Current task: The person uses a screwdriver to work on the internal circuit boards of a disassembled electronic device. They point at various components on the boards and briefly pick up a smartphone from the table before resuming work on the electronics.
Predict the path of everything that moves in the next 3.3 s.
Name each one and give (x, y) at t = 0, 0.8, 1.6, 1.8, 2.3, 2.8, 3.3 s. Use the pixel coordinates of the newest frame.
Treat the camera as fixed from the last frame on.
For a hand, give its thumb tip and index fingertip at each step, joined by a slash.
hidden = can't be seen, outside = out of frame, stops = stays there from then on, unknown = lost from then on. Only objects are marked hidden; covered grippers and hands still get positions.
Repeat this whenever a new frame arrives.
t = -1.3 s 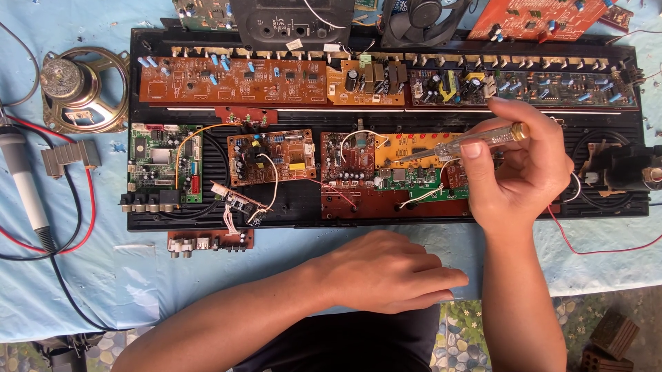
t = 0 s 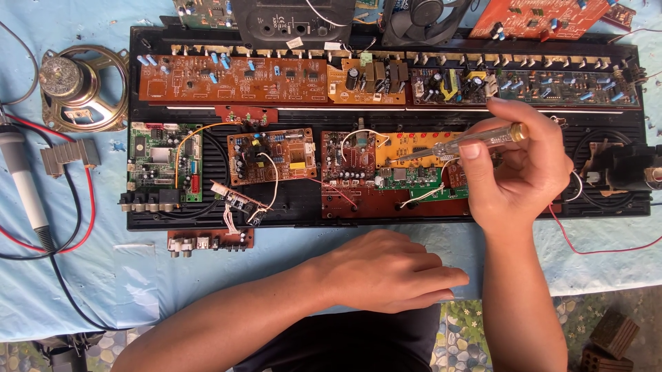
clear-handled tester screwdriver: (461, 146) (461, 147) (467, 138) (469, 136) (475, 143) (472, 149) (458, 170)
left hand: (448, 290)/(452, 280) (447, 291)/(453, 281) (447, 292)/(453, 279) (447, 292)/(451, 279) (448, 291)/(455, 280) (452, 300)/(462, 286) (451, 317)/(457, 307)
right hand: (471, 138)/(495, 108) (472, 137)/(496, 108) (478, 131)/(504, 105) (478, 132)/(503, 104) (478, 135)/(505, 104) (471, 142)/(486, 115) (465, 162)/(481, 131)

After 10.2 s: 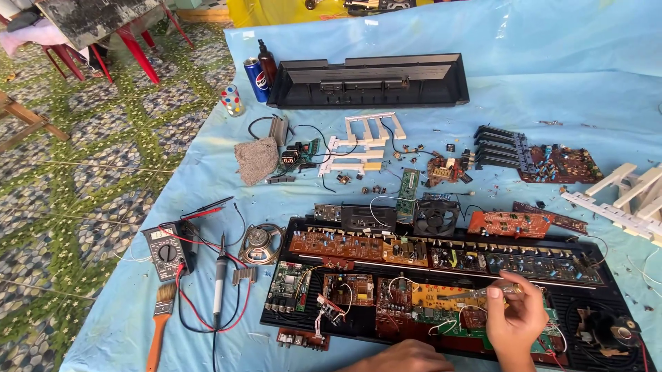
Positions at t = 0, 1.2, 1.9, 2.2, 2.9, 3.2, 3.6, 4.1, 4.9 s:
clear-handled tester screwdriver: (483, 293) (481, 289) (467, 278) (455, 279) (450, 279) (456, 281) (464, 284) stops
right hand: (493, 289)/(505, 274) (493, 285)/(499, 271) (472, 279)/(483, 260) (454, 284)/(462, 266) (456, 281)/(465, 267) (461, 278)/(472, 265) (468, 279)/(477, 265) stops

